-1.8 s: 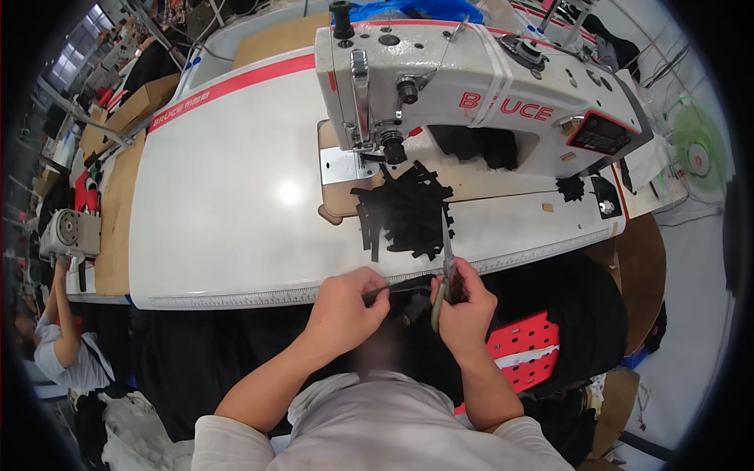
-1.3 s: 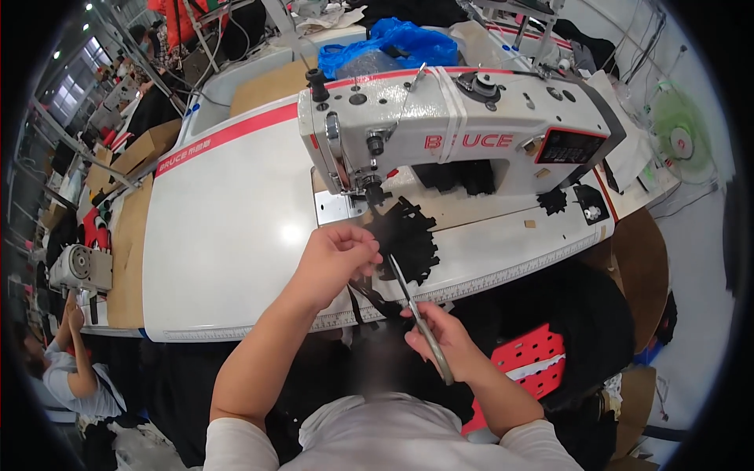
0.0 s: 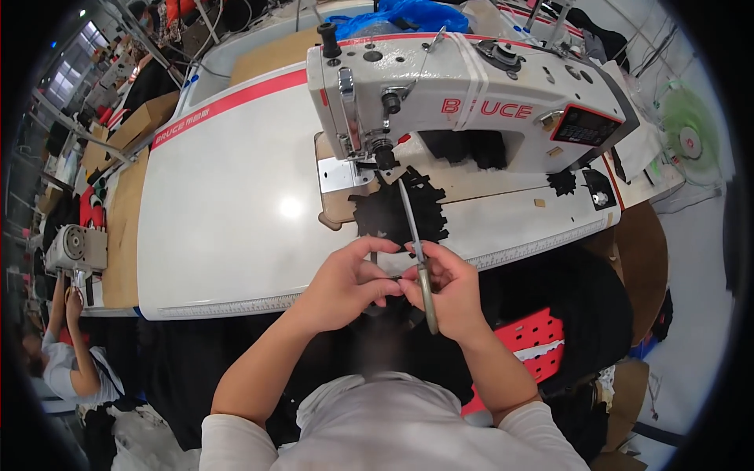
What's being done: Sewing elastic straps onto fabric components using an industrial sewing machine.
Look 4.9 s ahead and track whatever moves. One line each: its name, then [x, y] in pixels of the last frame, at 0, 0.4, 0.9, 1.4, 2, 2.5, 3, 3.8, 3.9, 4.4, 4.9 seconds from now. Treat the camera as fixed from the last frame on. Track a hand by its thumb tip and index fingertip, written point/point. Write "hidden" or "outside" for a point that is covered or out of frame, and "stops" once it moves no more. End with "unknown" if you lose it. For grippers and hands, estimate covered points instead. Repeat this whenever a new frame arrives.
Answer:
metal scissors: [419, 257] [444, 274] [447, 266] [446, 268] [450, 271] [421, 294] [409, 277] [451, 286] [486, 296] [530, 310] [528, 338]
bunch of long black elastic straps: [395, 284] [409, 291] [411, 286] [407, 284] [409, 283] [375, 265] [371, 275] [368, 279] [377, 284] [471, 330] [445, 323]
left hand: [396, 284]/[396, 257] [388, 300]/[389, 294] [389, 295]/[385, 290] [384, 294]/[379, 289] [384, 291]/[380, 288] [376, 214]/[375, 214] [371, 224]/[368, 225] [348, 229]/[343, 228] [336, 249]/[329, 241] [420, 316]/[410, 266] [380, 323]/[393, 271]
right hand: [401, 286]/[411, 246] [428, 291]/[445, 265] [434, 279]/[448, 258] [433, 281]/[449, 259] [436, 280]/[452, 256] [410, 317]/[410, 291] [399, 301]/[397, 278] [442, 311]/[441, 283] [471, 317]/[474, 287] [512, 318]/[529, 297] [514, 342]/[534, 329]

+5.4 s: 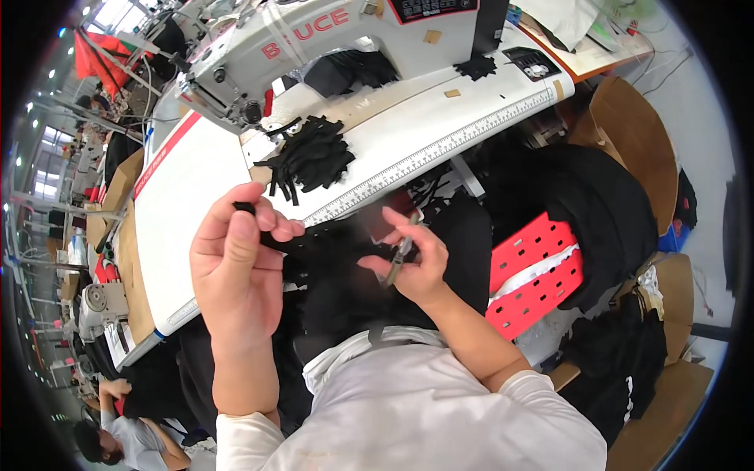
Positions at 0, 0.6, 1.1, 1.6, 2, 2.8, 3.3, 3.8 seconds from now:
metal scissors: [403, 248] [375, 249] [425, 148] [387, 107] stops
bunch of long black elastic straps: [309, 241] [283, 256] [274, 274] [265, 242] [280, 233] [340, 244] [333, 233] [354, 226]
left hand: [233, 215]/[254, 181] [235, 226]/[254, 198] [231, 257]/[237, 244] [209, 239]/[216, 223] [206, 232]/[220, 216] [255, 243]/[260, 235] [290, 229]/[293, 220] [362, 241]/[359, 228]
right hand: [365, 264]/[401, 227] [363, 251]/[375, 226] [435, 162]/[432, 136] [392, 192]/[385, 173] [376, 264]/[370, 248] [416, 234]/[409, 207] [364, 235]/[357, 242] [380, 233]/[364, 219]

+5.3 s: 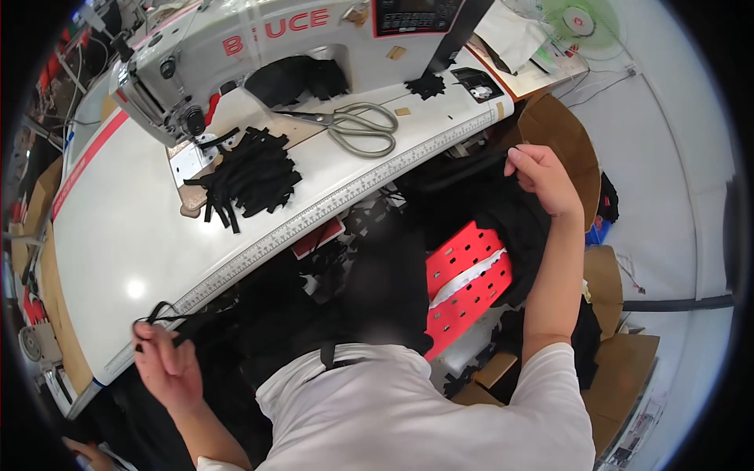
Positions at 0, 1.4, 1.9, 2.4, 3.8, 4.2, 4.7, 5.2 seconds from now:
bunch of long black elastic straps: [336, 235] [282, 249] [416, 199] [387, 222] [275, 242] [246, 271] [236, 315] [232, 291]
right hand: [512, 150]/[512, 172] [605, 120]/[604, 108] [554, 137]/[543, 130] [572, 135]/[561, 118] [330, 259]/[328, 262] [271, 275]/[270, 285] [303, 332]/[324, 324] [342, 314]/[355, 310]

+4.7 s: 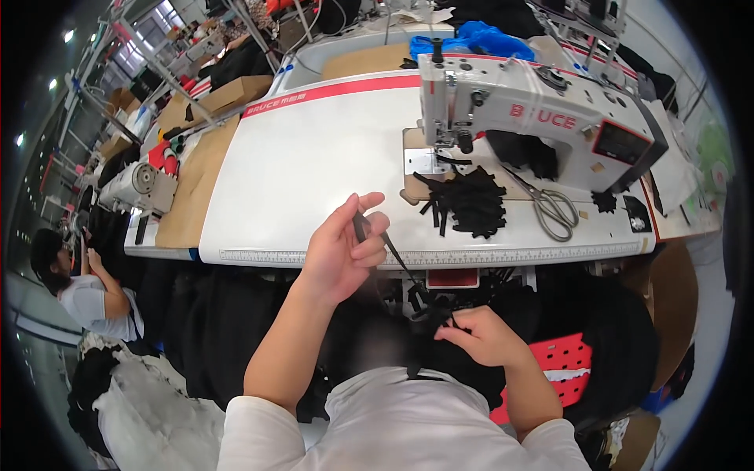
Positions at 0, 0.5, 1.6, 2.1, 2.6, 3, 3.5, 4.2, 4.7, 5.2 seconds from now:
bunch of long black elastic straps: [415, 288] [410, 272] [469, 327] [405, 333] [419, 323] [447, 328] [453, 347] [473, 340] [458, 353] [438, 313]
left hand: [353, 198]/[380, 199] [338, 178]/[354, 179] [377, 366]/[395, 353] [391, 343]/[401, 343] [413, 334]/[424, 335] [436, 329]/[449, 334] [433, 339]/[440, 335] [415, 379]/[420, 375] [406, 381]/[412, 377] [341, 323]/[341, 321]
right hand: [442, 333]/[458, 337] [463, 342]/[471, 346] [537, 284]/[543, 300] [414, 325]/[414, 332] [424, 328]/[420, 339] [439, 349]/[439, 356] [462, 352]/[459, 369] [539, 306]/[525, 314] [527, 314]/[513, 319] [442, 303]/[437, 322]

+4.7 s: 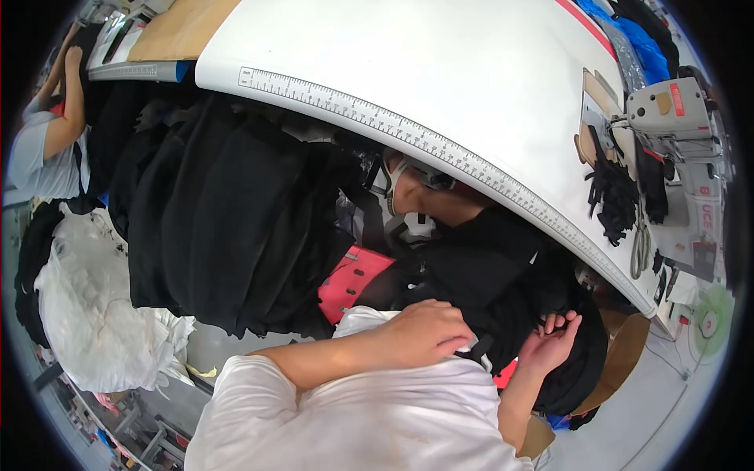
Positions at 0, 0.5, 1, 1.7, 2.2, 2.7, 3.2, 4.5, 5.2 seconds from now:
bunch of long black elastic straps: [518, 330] [514, 276] hidden hidden [536, 287] [547, 268] [585, 265] stops
left hand: [461, 346]/[465, 342] [336, 206]/[335, 202] [503, 60]/[503, 57] [501, 56]/[499, 52] [379, 181]/[378, 182] [456, 233]/[468, 231] [564, 290]/[566, 292] [575, 274]/[576, 275] [557, 215]/[562, 206]
right hand: [582, 318]/[570, 317] [524, 268]/[509, 285] [520, 279]/[527, 276] [503, 292]/[509, 287] [535, 279]/[520, 291] [550, 274]/[534, 266] [580, 280]/[574, 271] [586, 273]/[566, 274] [604, 286]/[578, 285]

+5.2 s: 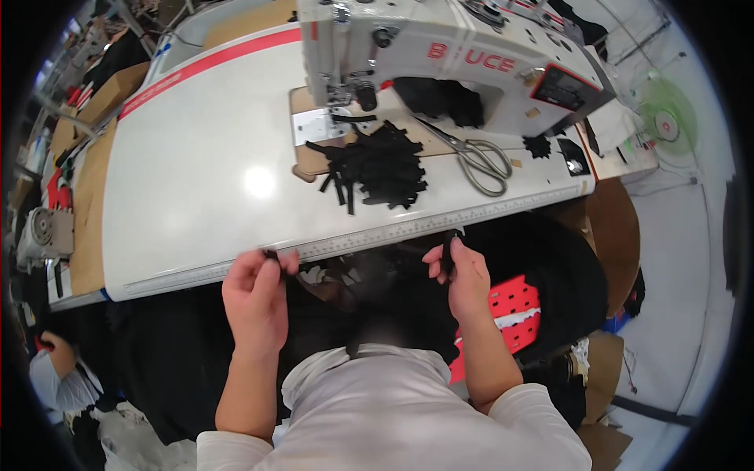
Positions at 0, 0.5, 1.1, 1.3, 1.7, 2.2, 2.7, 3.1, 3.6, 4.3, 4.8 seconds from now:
bunch of long black elastic straps: [371, 259] [402, 320] [398, 304] [391, 299] [393, 302] [390, 281] [397, 275] [392, 273] [398, 280] [409, 268] [414, 285]
left hand: [280, 264]/[278, 254] [395, 322]/[402, 321] [388, 298]/[398, 294] [378, 295]/[387, 291] [390, 317]/[396, 316] [379, 283]/[380, 279] [390, 279]/[385, 274] [378, 280]/[374, 275] [392, 286]/[390, 277] [402, 281]/[400, 273] [407, 293]/[405, 284]
right hand: [454, 240]/[426, 261] [410, 294]/[411, 277] [396, 315]/[397, 304] [406, 304]/[404, 291] [399, 284]/[393, 279] [402, 274]/[397, 266] [408, 279]/[402, 265] [406, 282]/[404, 274] [409, 283]/[404, 277] [425, 289]/[419, 281] [428, 285]/[424, 280]

